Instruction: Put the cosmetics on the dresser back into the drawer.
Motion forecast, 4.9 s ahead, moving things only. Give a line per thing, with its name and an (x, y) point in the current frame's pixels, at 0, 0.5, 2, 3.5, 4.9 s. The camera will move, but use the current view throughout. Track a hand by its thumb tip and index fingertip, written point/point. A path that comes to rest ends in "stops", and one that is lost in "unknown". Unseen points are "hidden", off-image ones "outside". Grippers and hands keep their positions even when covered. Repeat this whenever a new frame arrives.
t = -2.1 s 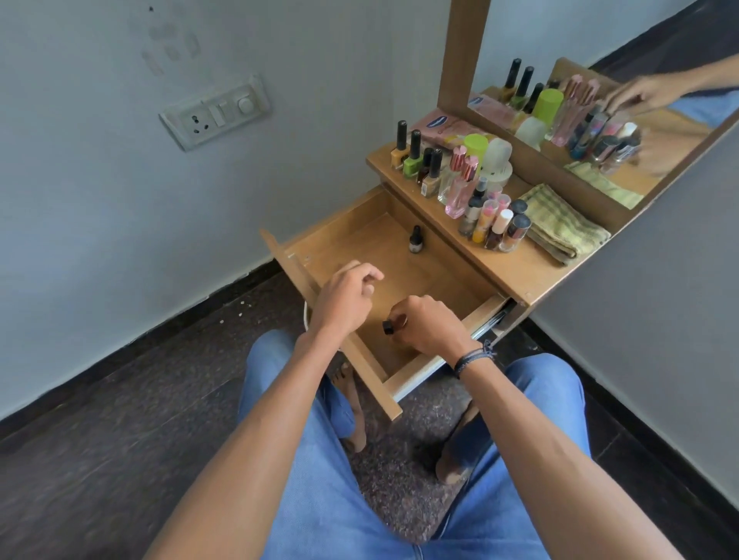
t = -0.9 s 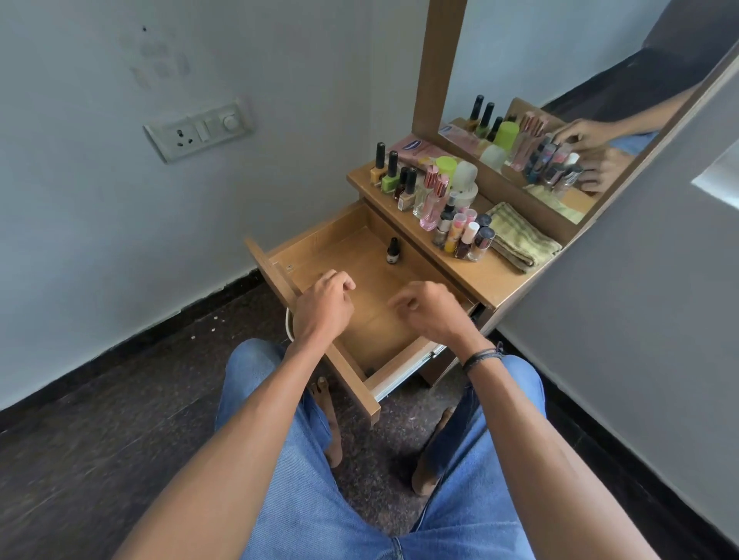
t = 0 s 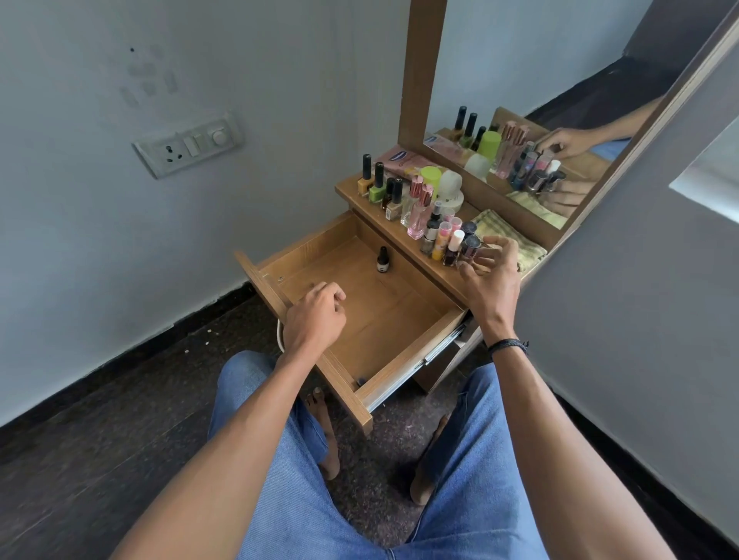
small jar with gray cap: (469, 249) (418, 279) (354, 230) stops
small jar with black cap: (469, 229) (469, 229) (469, 229) (481, 242) (446, 262)
small jar with silver-banded cap: (430, 237) (430, 237) (430, 237) (430, 237) (381, 249)
left hand: (330, 304)/(341, 297) (334, 296)/(343, 288) (342, 269)/(346, 243) (412, 256)/(412, 233) (390, 260)/(378, 250)
right hand: (464, 265)/(486, 243) (410, 288)/(424, 266) (352, 268)/(354, 239) (470, 251)/(478, 224) (437, 277)/(457, 243)

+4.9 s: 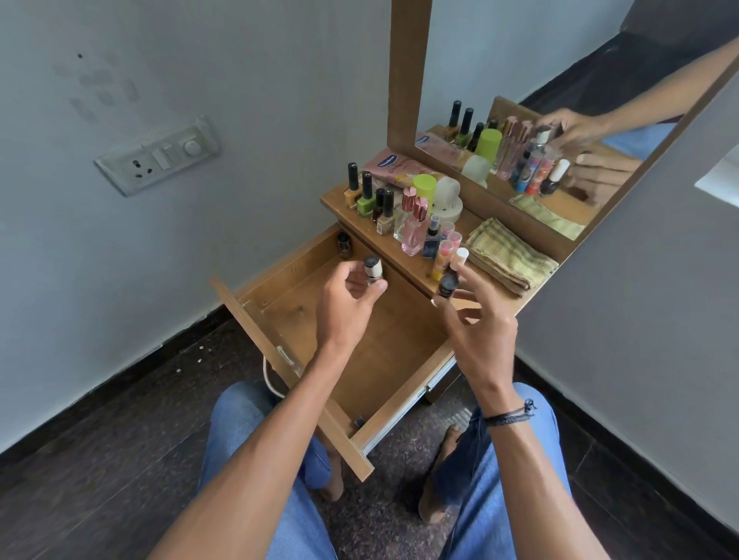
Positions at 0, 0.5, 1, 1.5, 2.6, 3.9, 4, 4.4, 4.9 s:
small jar with black cap: (447, 286) (352, 276) (350, 266) (347, 255) stops
small jar with silver-banded cap: (373, 271) (314, 271) (322, 271) (326, 267) (336, 253) stops
beige nail polish: (386, 218) (386, 218) (386, 218) (386, 218) (386, 218) (387, 217) (386, 216) (385, 216) (353, 241)
left hand: (384, 283)/(370, 271) (325, 277)/(312, 275) (324, 278)/(317, 269) (327, 276)/(325, 267) (333, 279)/(333, 263) (387, 232)/(378, 223) (390, 231)/(378, 223) (385, 226)/(376, 222) (353, 254)/(348, 253)
right hand: (438, 303)/(459, 263) (350, 286)/(353, 258) (357, 267)/(348, 246) (356, 298)/(351, 298) (350, 299)/(351, 291) (396, 327)/(391, 326) (395, 327)/(391, 326) (395, 326)/(392, 324) (399, 320)/(391, 315)

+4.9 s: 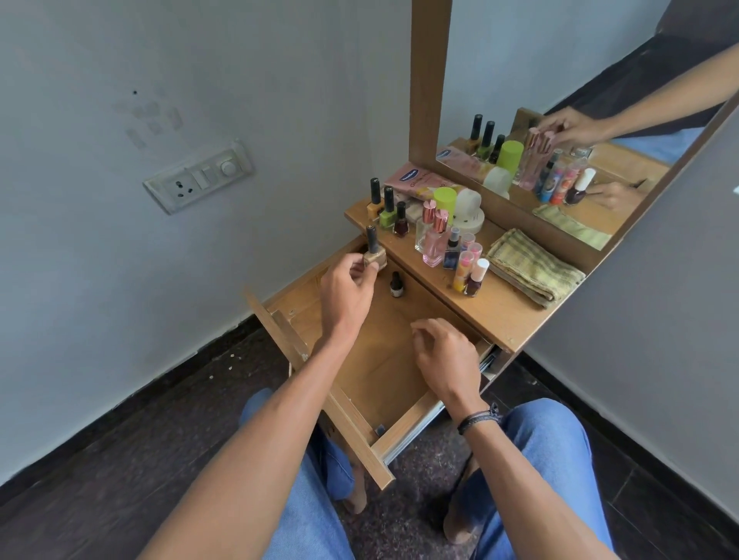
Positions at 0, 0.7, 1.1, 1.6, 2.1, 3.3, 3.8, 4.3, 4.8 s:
beige nail polish: (374, 253) (339, 321) (332, 326) (314, 326) (309, 325) (287, 307) stops
left hand: (374, 265)/(369, 264) (337, 328)/(332, 322) (285, 310)/(294, 292) (274, 321)/(269, 286) (275, 321)/(270, 286) (272, 319)/(269, 286) (275, 317)/(266, 279) (385, 224)/(346, 186) (399, 211)/(388, 182)
right hand: (419, 330)/(412, 325) (349, 330)/(347, 322) (346, 332)/(345, 322) (330, 328)/(321, 321) (327, 331)/(315, 314) (306, 321)/(302, 304) (367, 311)/(365, 305) (390, 336)/(387, 333) (391, 334)/(389, 331)

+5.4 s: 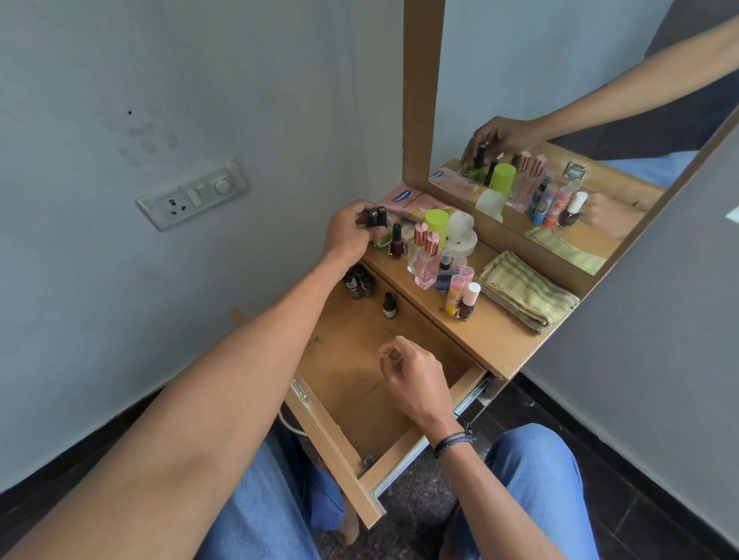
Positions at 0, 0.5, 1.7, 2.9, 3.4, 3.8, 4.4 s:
orange-yellow nail polish: (372, 223) (365, 222) (320, 332) hidden hidden (285, 342) (283, 339)
green nail polish: (382, 233) (379, 232) (336, 342) (343, 355) (343, 355) (341, 356) (315, 329)
left hand: (383, 233)/(378, 213) (379, 230)/(373, 212) (340, 340)/(335, 321) (293, 341)/(301, 334) (286, 336)/(293, 328) (285, 339)/(282, 321) (282, 339)/(277, 316)
right hand: (385, 357)/(381, 355) (385, 357)/(381, 355) (338, 360)/(343, 334) (344, 362)/(349, 345) (343, 365)/(348, 347) (344, 367)/(347, 348) (312, 342)/(324, 322)

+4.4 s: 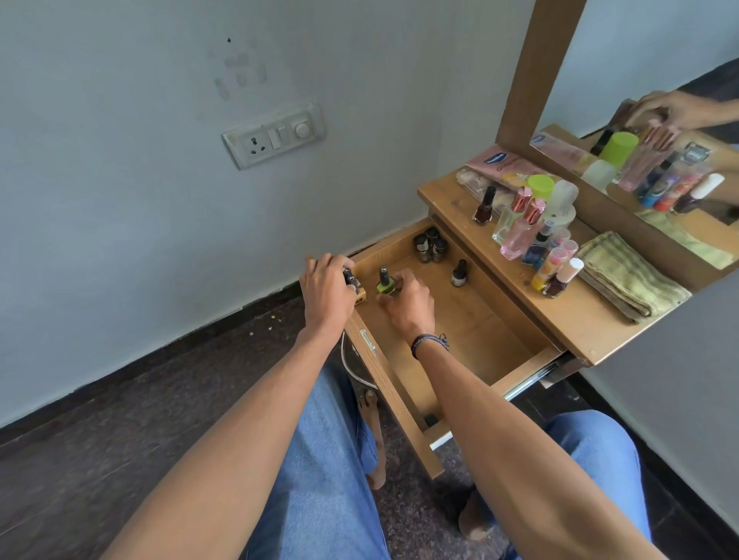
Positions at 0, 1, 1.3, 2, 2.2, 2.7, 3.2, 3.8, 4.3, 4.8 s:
green nail polish: (386, 284) (366, 276) (366, 276) (369, 271) stops
dark red nail polish with black cap: (484, 209) (484, 209) (484, 209) (484, 209) (484, 209) (484, 209) (481, 212) (404, 276) (402, 297) (400, 306)
dark nail polish with white cap: (562, 278) (562, 278) (562, 278) (562, 278) (562, 278) (562, 278) (562, 276) (501, 295) (422, 298) (414, 303)
left hand: (352, 289)/(349, 266) (355, 290)/(353, 273) (355, 291)/(354, 269) (396, 275)/(373, 244) (447, 229)/(433, 205) (469, 221)/(485, 186) (478, 214)/(484, 199) (405, 275)/(403, 267) (404, 295)/(401, 287) (381, 297)/(391, 279)
right hand: (378, 297)/(391, 280) (370, 299)/(377, 275) (369, 301)/(376, 276) (458, 282)/(454, 274) (497, 284)/(491, 277) (570, 291)/(581, 287) (548, 292)/(562, 271) (489, 308)/(502, 294) (423, 310)/(422, 299) (410, 318)/(410, 308)

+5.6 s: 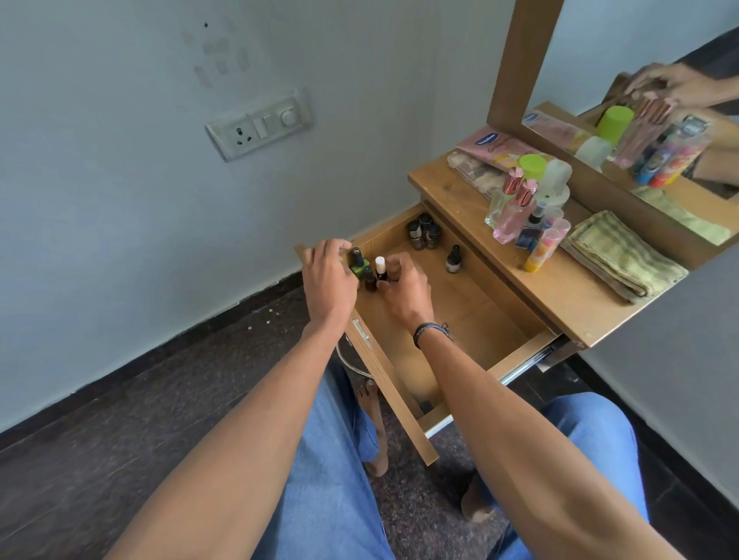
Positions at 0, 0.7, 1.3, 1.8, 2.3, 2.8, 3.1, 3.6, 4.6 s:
left hand: (339, 268)/(347, 246) (339, 268)/(345, 248) (339, 266)/(345, 246) (334, 268)/(344, 247) (329, 269)/(337, 241) (329, 271)/(338, 242) (330, 269)/(337, 241) (330, 267)/(337, 240) (419, 327)/(419, 287)
right hand: (381, 287)/(384, 267) (373, 290)/(373, 262) (377, 286)/(372, 268) (375, 288)/(372, 265) (382, 290)/(373, 267) (381, 288)/(372, 268) (388, 287)/(381, 262) (408, 295)/(406, 273) (520, 315)/(513, 305)

